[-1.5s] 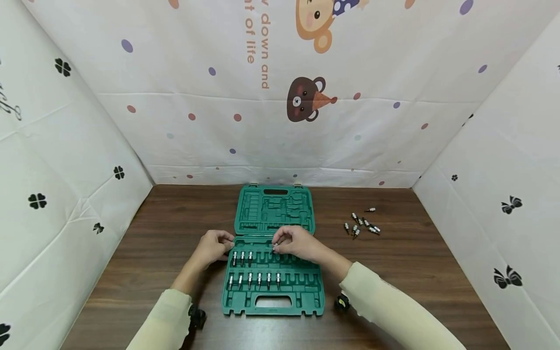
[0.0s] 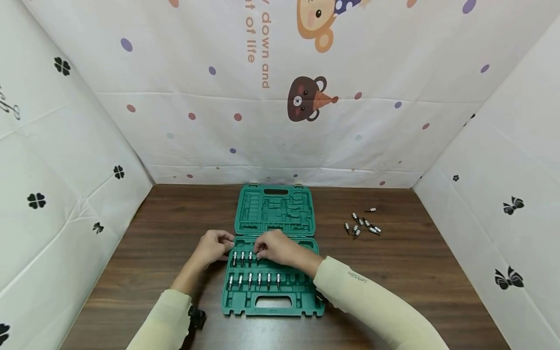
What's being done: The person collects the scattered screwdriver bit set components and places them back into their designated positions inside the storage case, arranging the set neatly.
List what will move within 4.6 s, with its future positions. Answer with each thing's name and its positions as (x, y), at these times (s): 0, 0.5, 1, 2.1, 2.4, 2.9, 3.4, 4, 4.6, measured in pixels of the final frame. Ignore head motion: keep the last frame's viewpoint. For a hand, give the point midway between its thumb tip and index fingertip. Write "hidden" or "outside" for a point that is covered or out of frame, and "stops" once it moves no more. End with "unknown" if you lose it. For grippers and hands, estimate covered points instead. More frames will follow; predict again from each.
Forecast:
right hand: (255, 258) (254, 254) (255, 254) (256, 254) (261, 254) (274, 248) (296, 243) (323, 236) (349, 233)

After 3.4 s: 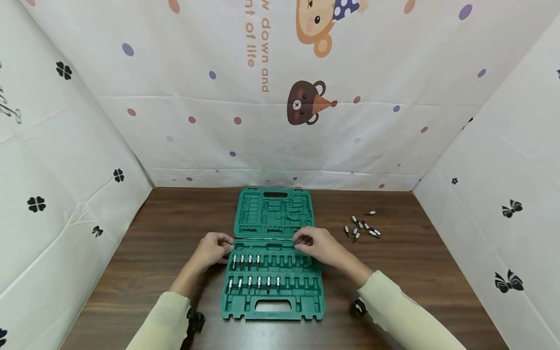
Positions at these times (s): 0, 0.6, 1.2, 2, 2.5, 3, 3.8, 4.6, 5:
silver screwdriver bit socket: (373, 233) (373, 233) (373, 233) (373, 233) (373, 233) (373, 234) (371, 234) (367, 232) (355, 233)
right hand: (295, 246) (323, 239) (349, 236) (373, 235) (373, 235) (374, 236) (374, 237) (370, 236) (360, 234)

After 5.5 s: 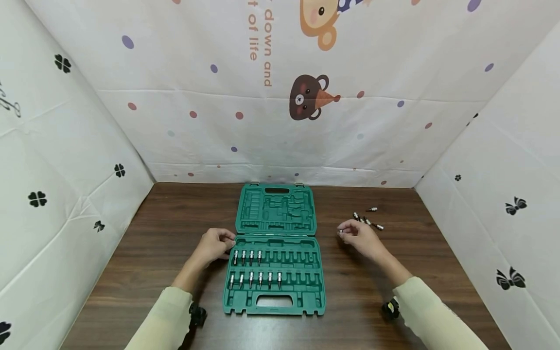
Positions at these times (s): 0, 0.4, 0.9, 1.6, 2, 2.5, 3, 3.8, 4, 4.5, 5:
silver screwdriver bit socket: (340, 231) (326, 233) (307, 238) (285, 243) (276, 248) (268, 253) stops
right hand: (343, 234) (327, 236) (307, 241) (285, 245) (276, 249) (268, 255) (266, 256) (266, 254) (266, 253) (266, 253) (289, 245)

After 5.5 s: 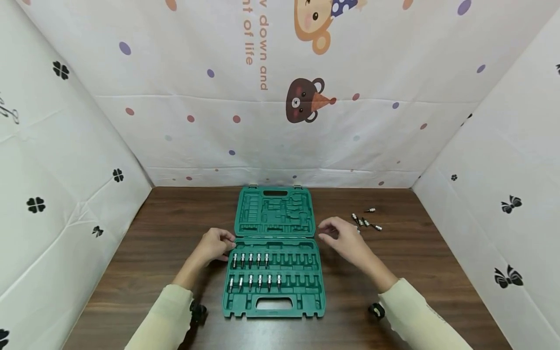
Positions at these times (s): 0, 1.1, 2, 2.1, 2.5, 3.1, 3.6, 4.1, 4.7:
silver screwdriver bit socket: (377, 227) (377, 227) (377, 227) (377, 227) (377, 227) (374, 228) (362, 228) (343, 228) (319, 232)
right hand: (321, 234) (374, 226) (380, 230) (381, 230) (382, 228) (380, 229) (365, 228) (345, 230) (319, 235)

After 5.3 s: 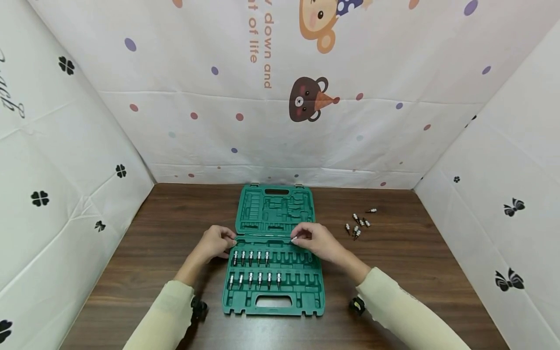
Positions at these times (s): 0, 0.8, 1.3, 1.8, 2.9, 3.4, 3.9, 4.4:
silver screwdriver bit socket: (293, 239) (276, 252) (274, 256) stops
right hand: (293, 242) (276, 256) (273, 258) (272, 255) (273, 255) (273, 253) (272, 254) (280, 250)

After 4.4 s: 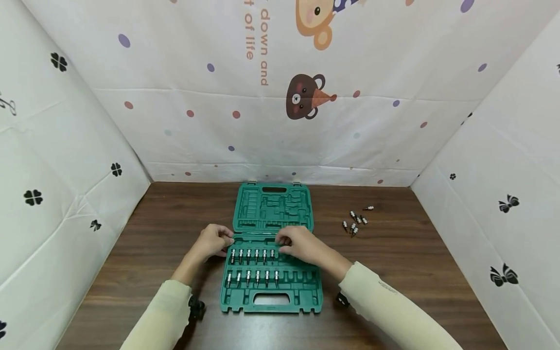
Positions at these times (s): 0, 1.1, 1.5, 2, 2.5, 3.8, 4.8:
silver screwdriver bit socket: (355, 231) (355, 231) (355, 231) (355, 231) (354, 230) (354, 232) (318, 241)
right hand: (277, 249) (329, 234) (349, 231) (358, 231) (357, 233) (358, 235) (319, 244)

